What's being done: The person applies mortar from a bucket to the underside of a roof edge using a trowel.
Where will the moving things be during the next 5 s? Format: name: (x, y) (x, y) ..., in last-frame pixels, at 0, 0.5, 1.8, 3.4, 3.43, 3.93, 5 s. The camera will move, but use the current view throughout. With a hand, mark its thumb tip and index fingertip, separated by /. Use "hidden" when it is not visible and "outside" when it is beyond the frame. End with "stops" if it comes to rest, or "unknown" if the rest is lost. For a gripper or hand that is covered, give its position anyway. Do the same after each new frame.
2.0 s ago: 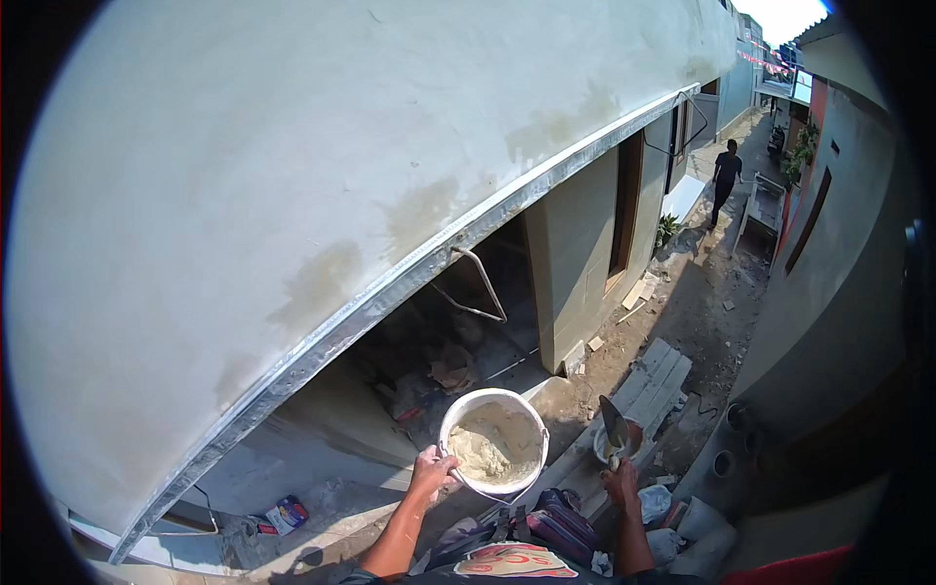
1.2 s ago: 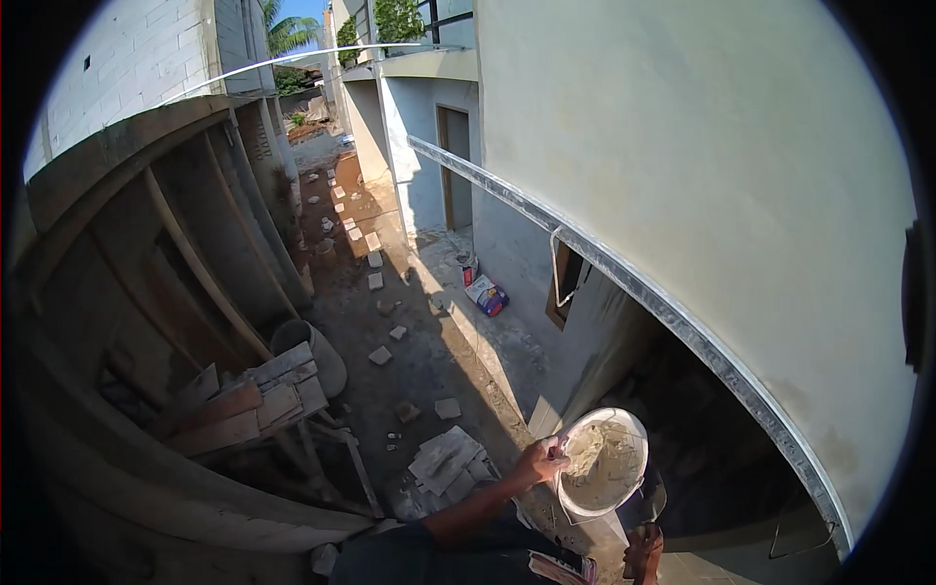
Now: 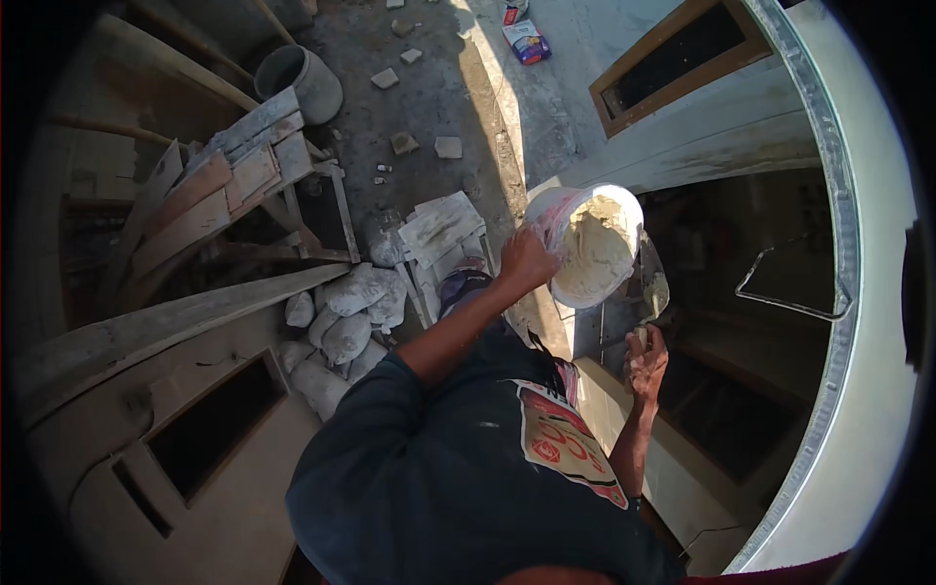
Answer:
white mortar bucket: (588, 244) (591, 247) (576, 222) (608, 265) (607, 265) (595, 261) (549, 216)
wooden-handled trowel: (652, 297) (651, 307) (616, 218) (579, 299) (579, 296) (599, 261) (551, 215)
left hand: (560, 249)/(546, 220) (575, 248)/(560, 226) (572, 200)/(590, 181) (611, 231)/(625, 219) (611, 231)/(623, 218) (593, 229)/(605, 216) (511, 181)/(515, 163)
right hand: (628, 337)/(637, 329) (632, 349)/(646, 341) (604, 273)/(610, 260) (585, 301)/(568, 318) (586, 301)/(568, 316) (597, 292)/(600, 289) (522, 268)/(536, 269)

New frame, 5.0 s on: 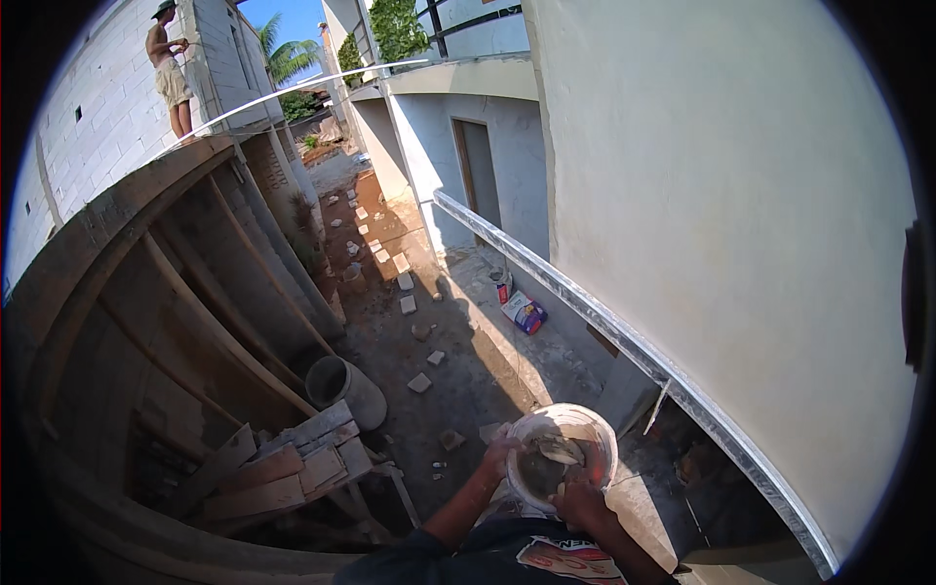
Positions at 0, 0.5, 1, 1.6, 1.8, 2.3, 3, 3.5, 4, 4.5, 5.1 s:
white mortar bucket: (562, 458) (569, 468) (574, 474) (565, 477) (564, 478) (561, 475) (570, 468) (609, 463) (629, 489) stops
wooden-handled trowel: (559, 456) (567, 484) (577, 486) (571, 489) (569, 490) (569, 486) (571, 485) (596, 480) (611, 497) stops
left hand: (522, 445)/(521, 430) (530, 449)/(535, 436) (539, 453)/(543, 442) (527, 460)/(533, 445) (525, 461)/(532, 446) (520, 462)/(527, 446) (546, 450)/(567, 441) (603, 419)/(620, 424) (635, 433)/(649, 438) (643, 443)/(662, 448) (619, 443)/(620, 466)
right hand: (549, 503)/(564, 500) (682, 533)/(703, 530) (653, 495)/(672, 490) (644, 485)/(660, 480) (643, 482)/(657, 478) (650, 478)/(658, 474) outside (639, 520)/(624, 512) (647, 551)/(633, 533) (666, 544)/(657, 529) (669, 536)/(659, 521)

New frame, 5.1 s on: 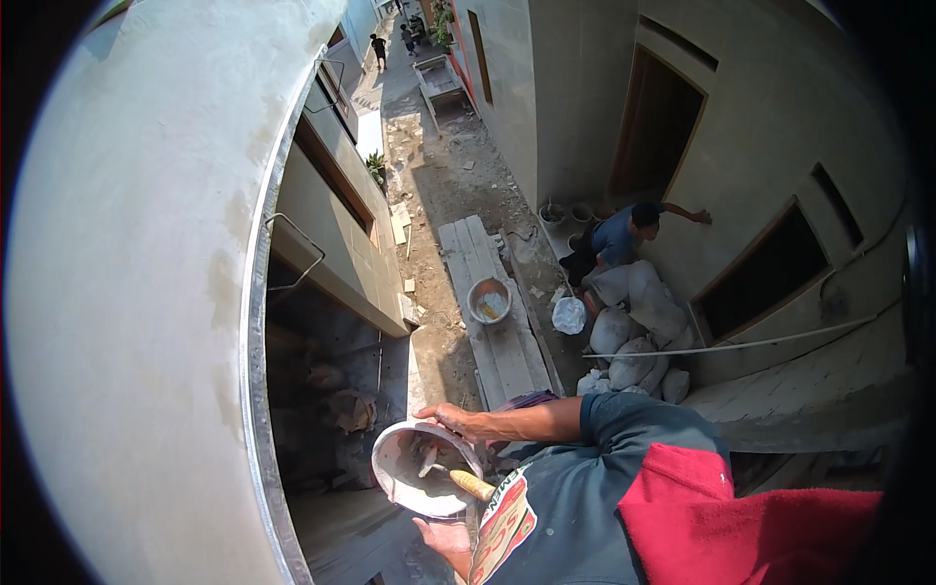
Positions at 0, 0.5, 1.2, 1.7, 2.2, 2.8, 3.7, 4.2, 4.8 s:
white mortar bucket: (426, 469) (410, 467) (409, 459) (413, 461) (413, 467) (415, 470) (416, 473) (416, 473) (418, 484)
wooden-handled trowel: (449, 472) (428, 474) (425, 472) (432, 473) (426, 478) (437, 493) (430, 459) (410, 454) (416, 463)
left hand: (416, 519)/(425, 494) (439, 512)/(454, 492) (429, 510)/(425, 498) (416, 499)/(412, 487) (391, 505)/(392, 487) (400, 505)/(384, 496) (377, 517)/(382, 494) (376, 516)/(381, 496) (382, 516)/(385, 503)
right hand: (414, 414)/(417, 434) (414, 406)/(434, 428) (425, 409)/(427, 430) (435, 410)/(429, 433) (437, 421)/(440, 442) (434, 494)/(453, 478) (462, 468)/(464, 459) (461, 449)/(453, 441) (446, 455)/(452, 452)

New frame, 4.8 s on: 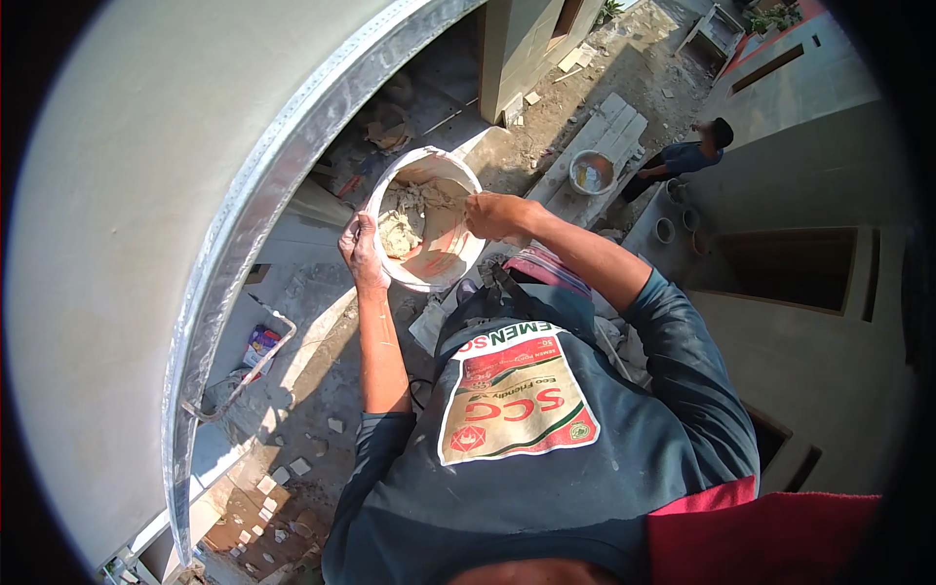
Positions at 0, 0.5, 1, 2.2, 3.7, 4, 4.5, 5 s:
white mortar bucket: (426, 219) (426, 215) (434, 219) (471, 230) (471, 205) (476, 189) (439, 227) (392, 312)
wooden-handled trowel: (443, 202) (422, 203) (419, 195) (493, 242) (475, 253) (474, 235) (470, 235) (407, 297)
left hand: (363, 214)/(376, 206) (355, 200)/(366, 192) (361, 201)/(379, 195) (417, 202)/(429, 190) (394, 187)/(418, 173) (399, 190)/(420, 172) (377, 237)/(389, 229) (373, 365)/(368, 342)
right hand: (476, 224)/(479, 228) (458, 237)/(458, 234) (452, 233)/(450, 228) (494, 250)/(501, 259) (484, 255)/(485, 274) (474, 228)/(469, 246) (473, 241)/(475, 245) (436, 294)/(431, 292)

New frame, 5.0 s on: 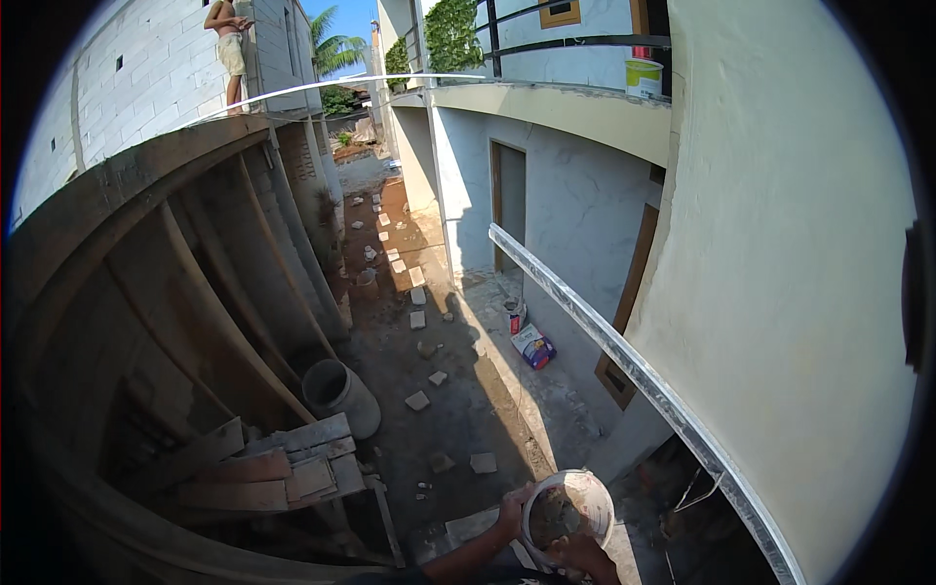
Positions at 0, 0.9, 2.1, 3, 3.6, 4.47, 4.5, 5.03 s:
white mortar bucket: (567, 518) (546, 512) (569, 508) (590, 519) (630, 523) (640, 531) stops
wooden-handled trowel: (565, 528) (549, 531) (565, 531) (579, 535) (603, 533) (611, 537) (610, 537) (618, 534)
left hand: (531, 486)/(549, 489) (483, 481)/(513, 483) (490, 467)/(519, 477) (581, 516)/(586, 505) (606, 465)/(608, 470) (639, 488)/(642, 491) (637, 490)/(641, 490) (645, 489)/(653, 471)
right hand: (557, 552)/(558, 547) (593, 526)/(598, 529) (582, 547)/(582, 545) (584, 554)/(572, 557) (604, 563)/(595, 558) (605, 561)/(596, 557) (606, 561)/(597, 557) (616, 554)/(572, 562)

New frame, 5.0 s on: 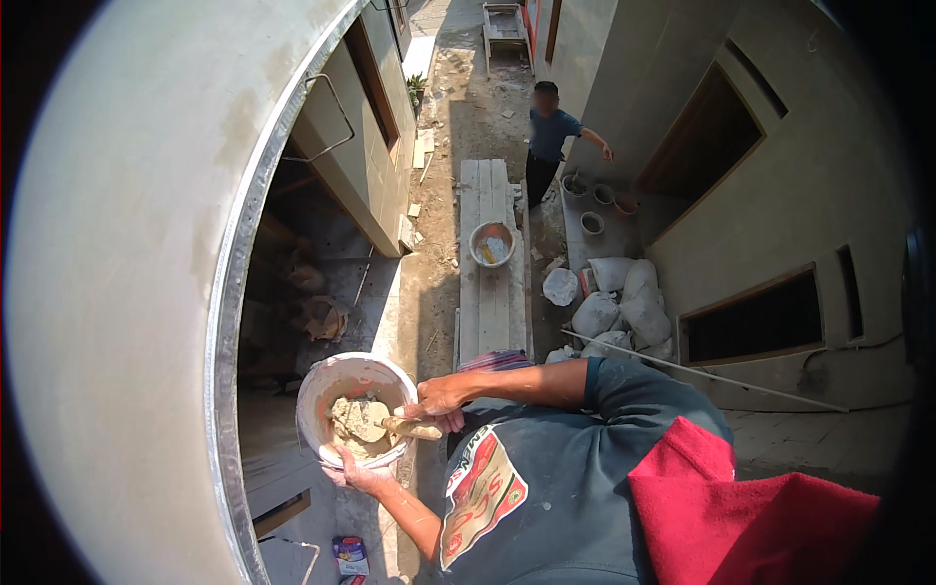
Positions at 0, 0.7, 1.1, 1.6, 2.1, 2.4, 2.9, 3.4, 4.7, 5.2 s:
white mortar bucket: (358, 412) (363, 421) (346, 417) (348, 417) (344, 411) (368, 375) (386, 313) (398, 280) (349, 330) (352, 313)
wooden-handled trowel: (385, 424) (379, 417) (368, 417) (376, 411) (374, 406) (399, 389) (408, 316) (418, 303) (379, 318) (382, 301)
left hand: (337, 446)/(319, 447) (341, 449)/(326, 448) (324, 443)/(312, 441) (323, 443)/(320, 438) (320, 438)/(313, 429) (342, 382)/(331, 369) (350, 316)/(333, 306) (364, 304)/(340, 293) (319, 357)/(320, 340) (322, 340)/(318, 326)
right hand: (399, 414)/(439, 426) (424, 422)/(436, 415) (417, 427)/(411, 419) (421, 424)/(409, 412) (412, 417)/(409, 406) (419, 411)/(409, 398) (422, 337)/(418, 330) (440, 321)/(441, 320) (426, 355)/(418, 334) (435, 344)/(429, 324)

